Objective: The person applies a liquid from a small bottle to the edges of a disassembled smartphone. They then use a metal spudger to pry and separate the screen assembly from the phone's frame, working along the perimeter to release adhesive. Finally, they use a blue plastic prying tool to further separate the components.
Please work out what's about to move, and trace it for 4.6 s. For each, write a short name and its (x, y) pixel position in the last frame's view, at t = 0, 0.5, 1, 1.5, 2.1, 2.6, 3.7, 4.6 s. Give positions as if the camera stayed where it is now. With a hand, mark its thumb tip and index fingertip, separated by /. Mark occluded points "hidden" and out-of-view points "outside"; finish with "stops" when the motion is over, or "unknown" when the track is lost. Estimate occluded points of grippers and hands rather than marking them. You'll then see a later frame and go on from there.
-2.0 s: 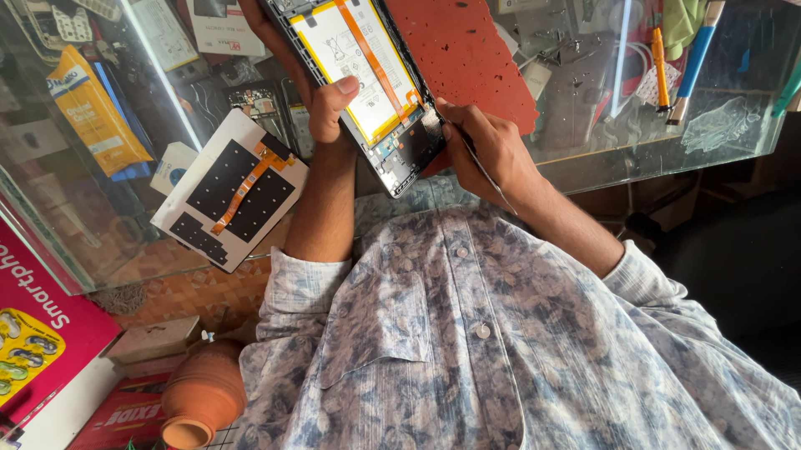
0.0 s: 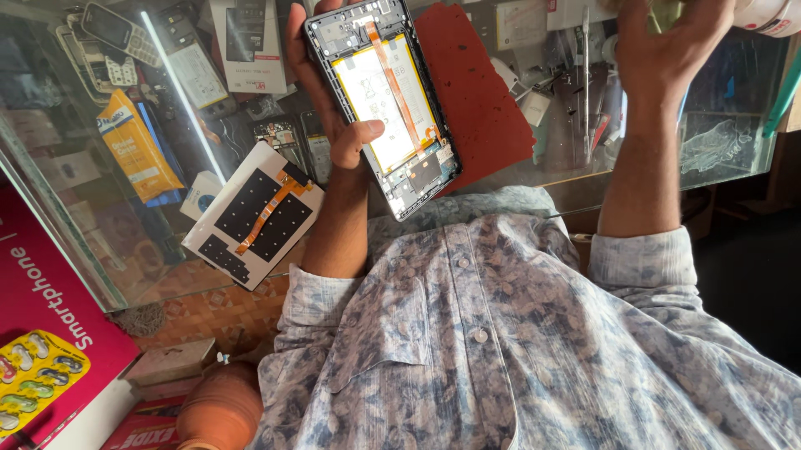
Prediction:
small grimy squeeze bottle with nozzle: (665, 13) (491, 42) (488, 45) (498, 86) (509, 141) (516, 148) (531, 221) (523, 225)
right hand: outside (487, 61)/(497, 14) (484, 64)/(493, 18) (490, 99)/(500, 56) (500, 152)/(511, 115) (506, 160)/(519, 122) (521, 230)/(529, 195) (513, 240)/(515, 200)

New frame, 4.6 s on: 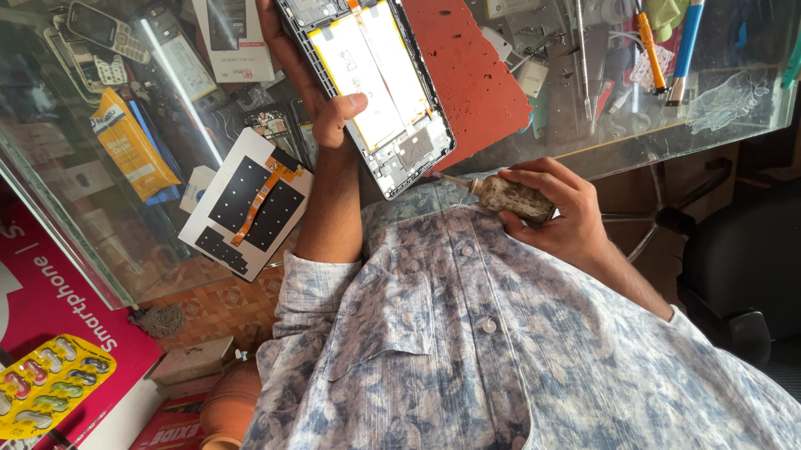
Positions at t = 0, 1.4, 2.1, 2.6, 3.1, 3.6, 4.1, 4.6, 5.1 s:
metal spudger: (583, 54) (583, 54) (517, 114) (482, 146) hidden hidden hidden hidden hidden
left hand: (356, 101)/(270, 7) (359, 94)/outside (361, 93)/outside (366, 97)/(278, 12) (366, 94)/(287, 15) (364, 91)/(295, 20) (367, 92)/(292, 11) (369, 86)/(297, 4) (364, 88)/(303, 7)
right hand: (503, 214)/(503, 172) outside (593, 68)/(596, 50) (521, 200)/(494, 151) (509, 187)/(479, 125) (504, 175)/(473, 113) (492, 164)/(466, 103) (484, 159)/(459, 92) (474, 140)/(449, 76)

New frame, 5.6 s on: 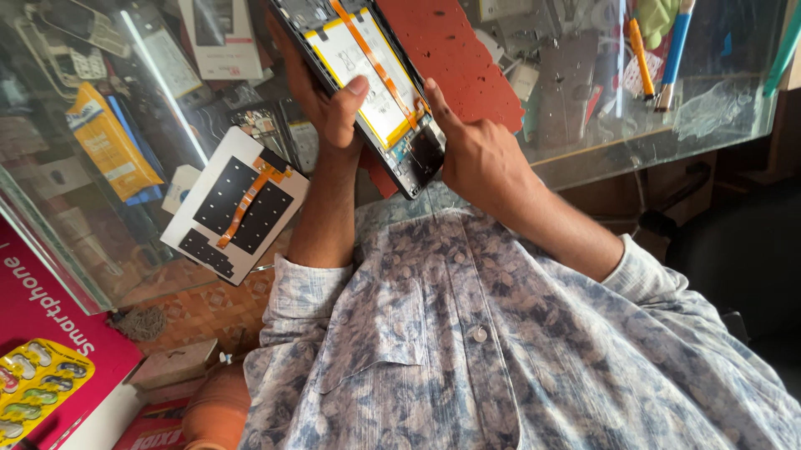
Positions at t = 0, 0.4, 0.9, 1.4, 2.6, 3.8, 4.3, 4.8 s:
opened smartphone with exposed battery: (358, 77) (361, 101) (359, 94) (357, 92) (353, 88) (368, 85) (373, 88) (377, 90)
metal spudger: hidden hidden hidden hidden hidden hidden (466, 151) (492, 128)
left hand: (361, 93)/(283, 2) (358, 102)/outside (366, 58)/outside (371, 54)/outside (371, 52)/outside (377, 52)/outside unknown
right hand: (456, 146)/(439, 75) (448, 147)/(427, 84) (445, 140)/(428, 73) (434, 137)/(423, 64) (421, 107)/(407, 32) (475, 183)/(458, 117) (484, 224)/(478, 154) (515, 190)/(504, 129)

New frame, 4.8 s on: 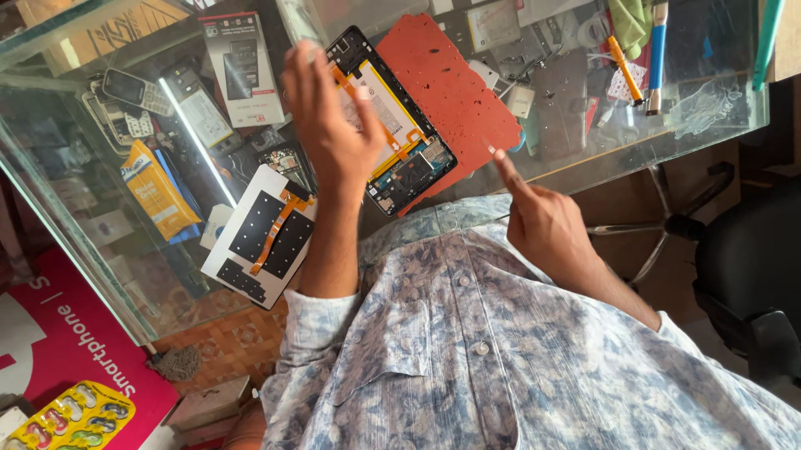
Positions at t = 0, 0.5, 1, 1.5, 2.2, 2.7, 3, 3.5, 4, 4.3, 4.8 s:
metal spudger: (491, 149) (518, 70) (526, 80) stops
blue-handled brush tool: (657, 56) (657, 56) (666, 48) (513, 148) (482, 162) (472, 148) (473, 150) (459, 134) (455, 134) (453, 128) (432, 92)
left hand: (358, 84)/(312, 41) (359, 97)/(282, 78) (365, 90)/(298, 65) (343, 79)/(291, 21) (377, 96)/(298, 26) (359, 89)/(315, 34) (397, 101)/(332, 49) (399, 99)/(346, 51) (397, 96)/(345, 48) stops
right hand: (519, 206)/(502, 148) (530, 113)/(524, 75) (675, 73)/(681, 66) (514, 159)/(500, 129) (486, 171)/(464, 134) (473, 169)/(456, 123) (471, 170)/(455, 125) (469, 163)/(445, 119) (465, 169)/(441, 118) (459, 154)/(436, 106) (446, 124)/(417, 74)

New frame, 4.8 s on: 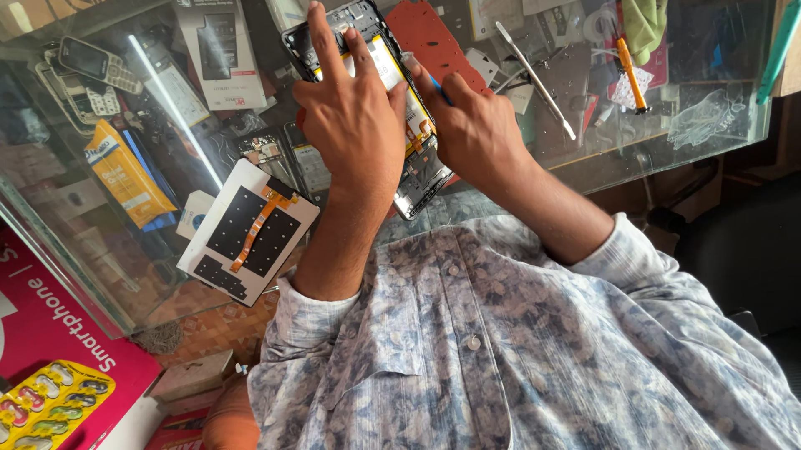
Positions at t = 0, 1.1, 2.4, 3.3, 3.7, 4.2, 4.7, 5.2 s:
blue-handled brush tool: (434, 85) (423, 56) (461, 124) (460, 118) (473, 143) (486, 176) (482, 167) (490, 191)
right hand: (447, 120)/(419, 67) (423, 93)/(404, 37) (474, 157)/(444, 102) (478, 156)/(448, 106) (492, 179)/(461, 130) (496, 204)/(467, 152) (502, 199)/(470, 151) (501, 215)/(477, 171)

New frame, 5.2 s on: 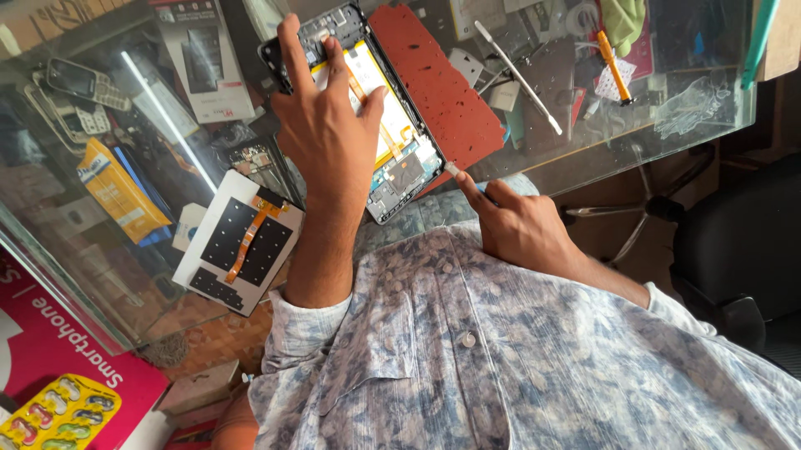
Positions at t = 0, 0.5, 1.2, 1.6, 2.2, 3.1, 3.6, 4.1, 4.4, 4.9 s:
opened smartphone with exposed battery: (357, 111) (351, 129) (340, 107) (351, 139) (352, 138) (346, 114) (337, 95) (339, 93) (337, 93) (352, 117)
blue-handled brush tool: (477, 190) (490, 170) (496, 143) (474, 130) (467, 130) (465, 103) (473, 105) (463, 99) (471, 104) (470, 132)
left hand: (376, 89)/(330, 38) (356, 105)/(246, 65) (291, 99)/(269, 98) (304, 146)/(294, 156) (306, 146)/(299, 162) (289, 111)/(279, 123) (277, 84)/(269, 98) (278, 75)/(267, 89) (276, 74)/(266, 85) (291, 119)/(280, 125)
right hand: (489, 214)/(463, 171) (500, 197)/(481, 150) (499, 171)/(491, 117) (477, 157)/(462, 109) (463, 157)/(459, 101) (476, 128)/(447, 87) (478, 127)/(453, 90) (477, 126)/(447, 88) (473, 123)/(450, 87) (470, 158)/(455, 104)

